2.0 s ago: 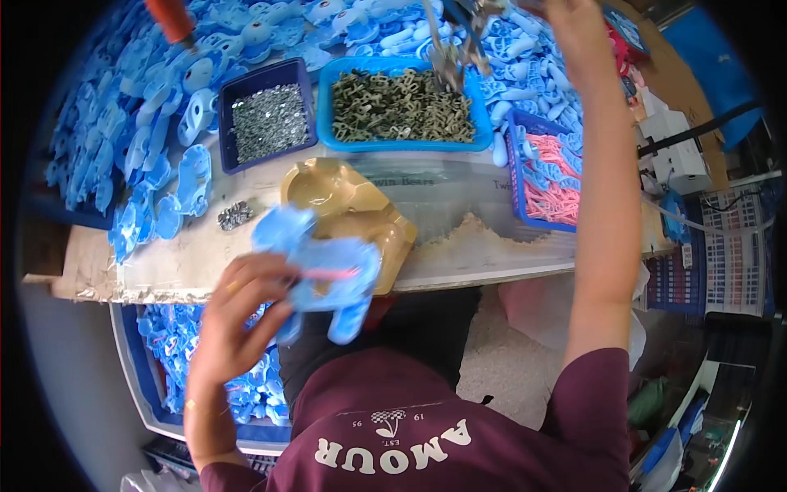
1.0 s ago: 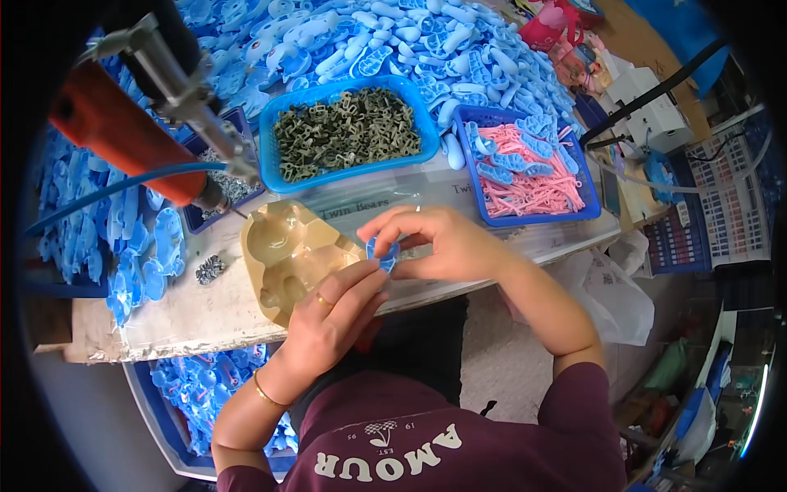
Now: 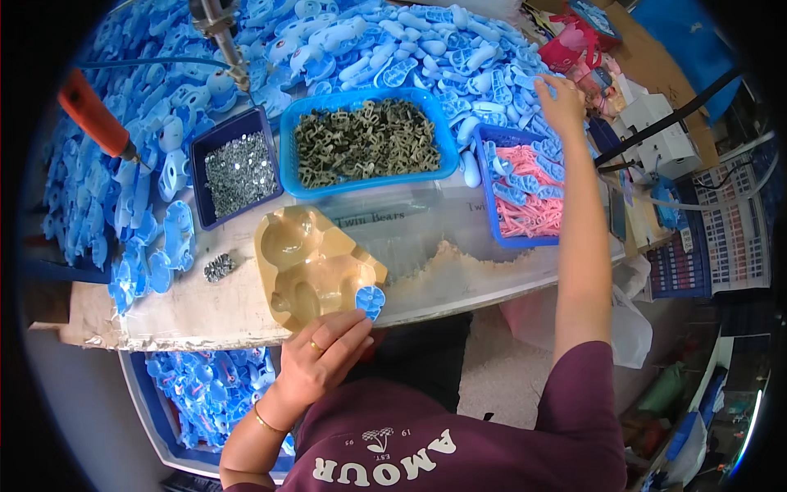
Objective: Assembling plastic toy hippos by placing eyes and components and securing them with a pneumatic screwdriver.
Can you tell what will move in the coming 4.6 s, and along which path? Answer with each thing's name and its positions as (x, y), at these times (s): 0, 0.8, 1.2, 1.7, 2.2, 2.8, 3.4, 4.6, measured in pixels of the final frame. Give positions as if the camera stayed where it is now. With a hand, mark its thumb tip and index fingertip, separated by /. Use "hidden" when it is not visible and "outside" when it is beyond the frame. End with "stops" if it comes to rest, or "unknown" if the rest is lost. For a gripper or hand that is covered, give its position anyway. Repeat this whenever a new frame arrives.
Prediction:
blue hippo body shell: (180, 236) (180, 236) (180, 236) (293, 270) (319, 266) (326, 266) (326, 266) (312, 262)
blue hippo leg piece: (369, 303) (349, 313) stops
blue hippo leg piece: hidden (316, 298) (303, 309) (310, 319) stops
left hand: (363, 338)/(367, 321) (343, 355)/(352, 343) (195, 272)/(187, 257) (269, 323)/(274, 303) (310, 319)/(303, 280) (352, 315)/(335, 259) (352, 316)/(335, 256) (320, 252)/(323, 243)
right hand: (532, 83)/(542, 77) (319, 280)/(316, 271) (305, 287)/(299, 269) (344, 287)/(307, 239) (368, 301)/(340, 256) (366, 300)/(349, 256) (368, 288)/(353, 255) (370, 253)/(365, 241)

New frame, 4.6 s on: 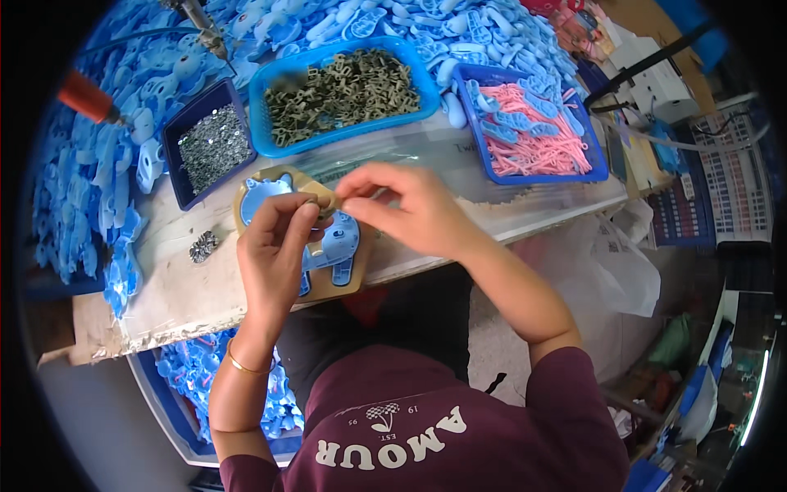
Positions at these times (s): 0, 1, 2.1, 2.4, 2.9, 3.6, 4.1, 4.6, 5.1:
small olive clip: (330, 208) (309, 236) (316, 244) (290, 242) (293, 238) hidden hidden hidden hidden
pink plastic lever: hidden (517, 129) (326, 249) (298, 250) (300, 245) (306, 242) (311, 237) (306, 244) (306, 244)
orange electric screwdriver: (86, 96) (86, 96) (86, 96) (86, 96) (86, 96) (86, 96) (86, 96) (85, 130) (89, 181)
left hand: (304, 208)/(307, 199) (292, 222)/(301, 220) (303, 234)/(313, 238) (243, 231)/(246, 217) (266, 247)/(267, 234) (297, 275)/(297, 247) (300, 274)/(298, 247) (274, 241)/(272, 222) (242, 153)/(227, 156)
right hand: (358, 203)/(351, 192) (529, 136)/(530, 134) (339, 253)/(333, 243) (306, 251)/(308, 242) (309, 247)/(313, 238) (319, 243)/(318, 233) (343, 233)/(348, 227) unknown

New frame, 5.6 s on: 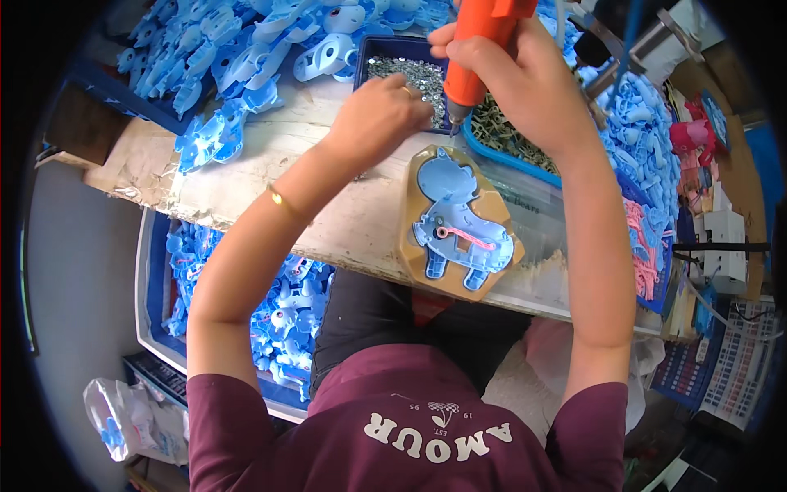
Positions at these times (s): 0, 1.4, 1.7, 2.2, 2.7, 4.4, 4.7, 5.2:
blue hippo body shell: (457, 219) (457, 219) (457, 219) (457, 219) (457, 219) (313, 296) hidden hidden
blue hippo leg piece: (475, 279) (475, 279) (475, 279) (475, 279) (475, 279) (323, 355) hidden hidden
pink plastic lever: (465, 236) (465, 236) (465, 236) (465, 236) (465, 236) (328, 310) hidden hidden
orange electric screwdriver: (482, 43) (591, 155) (589, 160) outside stops
black and silver pneumatic screwdriver: (627, 49) hidden hidden hidden hidden (585, 55) stops
left hand: (420, 123)/(413, 119) (468, 261)/(470, 239) (469, 259)/(467, 237) (447, 265)/(459, 239) (447, 269)/(467, 238) (293, 328)/(286, 310) (215, 312)/(199, 269) (482, 286)/(526, 260)
right hand: (447, 49)/(448, 11) (523, 185)/(520, 158) (526, 188)/(527, 171) (612, 98)/(569, 61) unknown

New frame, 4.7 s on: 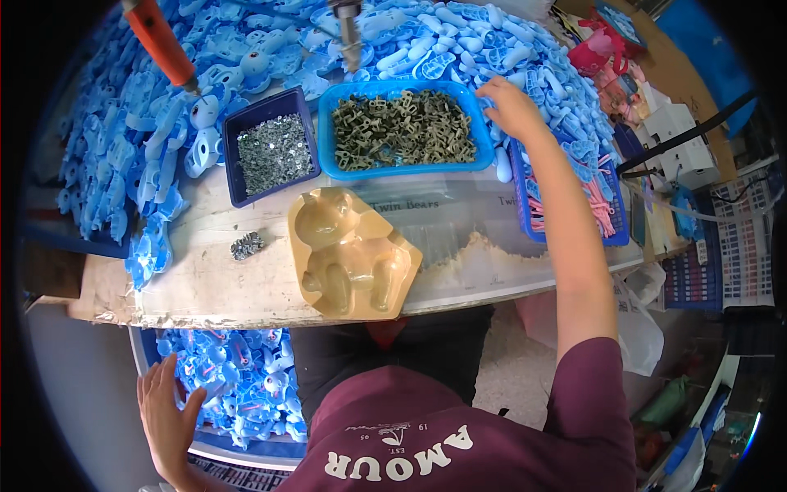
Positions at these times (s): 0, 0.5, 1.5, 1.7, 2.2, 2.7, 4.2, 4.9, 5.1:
blue hippo body shell: (149, 250) (149, 250) (149, 250) (149, 250) (149, 250) (149, 250) (356, 251) stops
blue hippo leg piece: hidden (427, 223) (367, 277) (378, 279) (387, 279) (388, 296) stops
blue hippo leg piece: hidden hidden hidden hidden (364, 257) (347, 286) hidden hidden hidden
small olive clip: hidden hidden hidden hidden hidden hidden hidden (411, 133) (422, 121)
left hand: (197, 393)/(173, 362) (393, 305)/(419, 267) (366, 321)/(373, 299) (376, 319)/(384, 297) (395, 331)/(403, 308) (156, 276)/(145, 261) (389, 298)/(375, 234) stops
right hand: (490, 108)/(481, 93) (431, 215)/(419, 197) (498, 57)/(497, 45) (502, 45)/(508, 39) (364, 247)/(357, 231) (352, 268)/(344, 252) (405, 281)/(391, 239) (411, 134)/(414, 123) (418, 126)/(419, 123)

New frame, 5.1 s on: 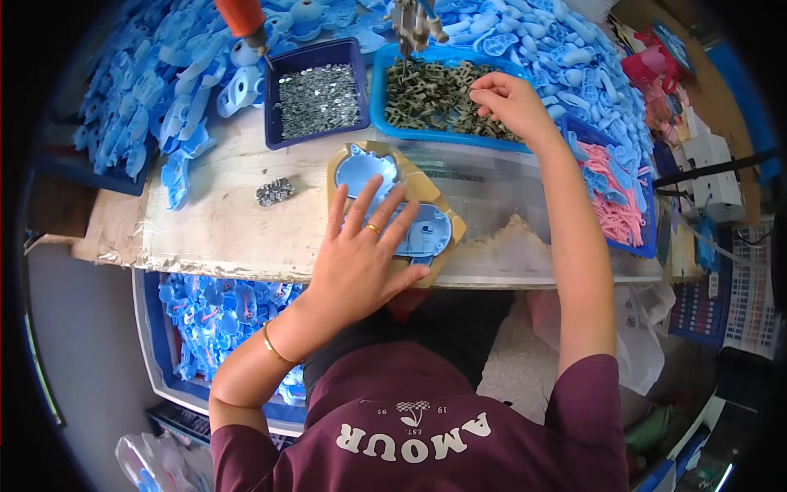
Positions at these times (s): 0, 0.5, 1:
small olive clip: (472, 93) (462, 218) (417, 229)
left hand: (420, 264)/(412, 201) (432, 232)/(436, 202) (411, 233)/(412, 217)
right hand: (469, 97)/(468, 94) (481, 219)/(475, 213) (607, 207)/(607, 201)

